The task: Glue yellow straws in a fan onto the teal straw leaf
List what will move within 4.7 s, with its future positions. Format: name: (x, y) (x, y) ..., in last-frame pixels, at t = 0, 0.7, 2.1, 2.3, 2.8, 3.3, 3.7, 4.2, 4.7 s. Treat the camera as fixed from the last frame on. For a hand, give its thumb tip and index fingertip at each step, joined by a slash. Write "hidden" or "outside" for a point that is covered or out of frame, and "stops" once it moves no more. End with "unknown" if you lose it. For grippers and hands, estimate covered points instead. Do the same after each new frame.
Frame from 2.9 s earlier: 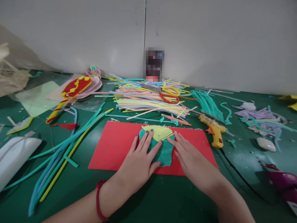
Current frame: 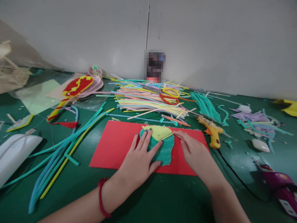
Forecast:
teal straw leaf with yellow fan: (158, 144) (158, 144) (158, 144) (159, 144) (161, 139) (154, 143) stops
left hand: (159, 160)/(162, 142) (159, 160)/(162, 142) (147, 141)/(147, 127) (147, 140)/(146, 126) (143, 127)/(143, 117) (150, 133)/(150, 129) stops
right hand: (184, 142)/(174, 133) (182, 144)/(172, 133) (180, 131)/(180, 125) (175, 134)/(177, 124) (176, 133)/(179, 121) (166, 137)/(169, 123) (171, 131)/(169, 124) (175, 131)/(176, 120) (165, 136)/(172, 119)

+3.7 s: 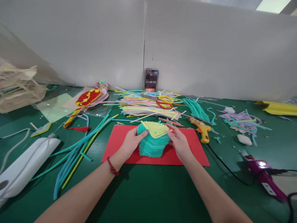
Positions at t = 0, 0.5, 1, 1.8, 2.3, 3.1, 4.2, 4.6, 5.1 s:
teal straw leaf with yellow fan: (154, 139) (154, 139) (154, 139) (154, 139) (154, 139) (153, 139) (153, 139) (152, 136) (162, 143)
left hand: (150, 130)/(150, 129) (150, 131)/(149, 130) (150, 131)/(150, 129) (149, 130)/(150, 128) (154, 137)/(152, 128) (153, 135)/(152, 129) (152, 135)/(152, 129) (148, 129)/(149, 124) (154, 138)/(154, 136)
right hand: (166, 129)/(165, 124) (169, 128)/(171, 121) (161, 133)/(167, 120) (170, 128)/(167, 130) (170, 129)/(167, 130) (171, 130)/(168, 133) (169, 131)/(166, 134) (161, 139)/(159, 130) (170, 131)/(168, 126)

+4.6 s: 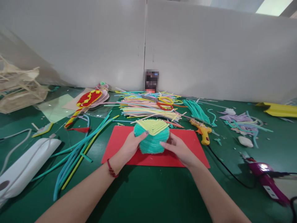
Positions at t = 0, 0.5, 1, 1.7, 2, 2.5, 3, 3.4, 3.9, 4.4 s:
teal straw leaf with yellow fan: (152, 137) (162, 144) (156, 137) (157, 138) (155, 142) (153, 143) stops
yellow hot glue gun: (203, 129) (203, 129) (203, 129) (203, 129) (203, 129) (203, 130) (205, 129) (235, 126) (200, 124) (178, 128)
left hand: (148, 131)/(150, 125) (154, 139)/(155, 137) (146, 128)/(145, 128) (147, 133)/(142, 120) (144, 133)/(139, 128) (140, 131)/(142, 128) (140, 134)/(145, 128) (140, 134)/(142, 127) (142, 134)/(141, 130) (144, 133)/(145, 128)
right hand: (162, 141)/(159, 132) (170, 133)/(168, 127) (166, 137)/(169, 122) (165, 133)/(169, 121) (159, 135)/(160, 127) (206, 130)/(208, 131) (204, 131)/(205, 135) (225, 130)/(226, 131) (191, 129)/(196, 132) (178, 135)/(179, 131)

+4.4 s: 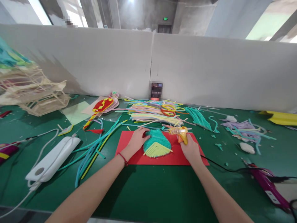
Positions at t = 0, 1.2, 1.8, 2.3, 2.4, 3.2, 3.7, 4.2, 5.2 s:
teal straw leaf with yellow fan: (157, 143) (158, 145) (157, 140) (156, 138) (156, 138) (155, 139) stops
yellow hot glue gun: (181, 132) (183, 132) (184, 132) (184, 132) (184, 132) (183, 132) (183, 132) (189, 129) (178, 134)
left hand: (150, 135)/(151, 131) (150, 133)/(149, 132) (151, 128)/(153, 122) (153, 131)/(156, 119) (152, 129)/(155, 119) (152, 126)/(153, 122) (149, 127)/(153, 122) (163, 147)/(160, 145) (159, 141)/(158, 142)
right hand: (181, 139)/(183, 136) (184, 142)/(186, 137) (183, 139)/(185, 137) (185, 141)/(186, 137) (185, 141)/(186, 137) (185, 141)/(186, 137) (184, 140)/(186, 137) (189, 139)/(192, 139) (173, 143)/(182, 139)

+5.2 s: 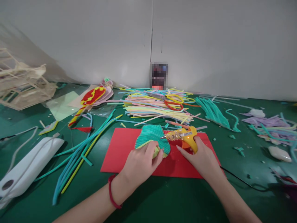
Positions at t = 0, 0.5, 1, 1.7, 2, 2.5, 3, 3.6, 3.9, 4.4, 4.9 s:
yellow hot glue gun: (186, 136) (185, 136) (184, 136) (181, 137) (181, 137) (179, 138) (181, 139) stops
left hand: (160, 149)/(158, 148) (164, 158)/(167, 152) (161, 163)/(166, 159) (145, 156)/(150, 159) (145, 158)/(150, 159) (146, 158)/(151, 158) (146, 158)/(150, 159) (151, 158)/(151, 158) stops
right hand: (178, 145)/(190, 139) (177, 146)/(188, 142) (178, 147)/(187, 142) (178, 149)/(183, 144) (179, 148)/(182, 143) (178, 148)/(182, 142) (181, 150)/(184, 144) (184, 149)/(184, 145) stops

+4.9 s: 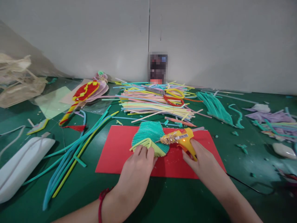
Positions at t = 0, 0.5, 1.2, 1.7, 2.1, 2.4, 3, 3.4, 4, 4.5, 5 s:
yellow hot glue gun: (183, 138) (182, 137) (185, 139) (188, 141) (190, 141) (193, 142) (193, 142) (194, 143) (219, 127) (215, 133) (215, 133)
left hand: (148, 157)/(149, 158) (148, 157)/(149, 156) (147, 157)/(150, 156) (148, 158)/(149, 156) (149, 157)/(150, 155) (152, 155)/(151, 155) (151, 155)/(151, 155) (151, 155)/(150, 155) (151, 155)/(151, 155) (160, 158)/(156, 151) (141, 155)/(147, 143)
right hand: (184, 150)/(185, 146) (184, 149)/(183, 144) (186, 151)/(186, 146) (190, 152)/(189, 150) (193, 154)/(192, 153) (196, 154)/(193, 153) (198, 155)/(195, 155) (199, 155)/(196, 155) (206, 135)/(216, 142) (200, 136)/(200, 136) (159, 166)/(153, 161)

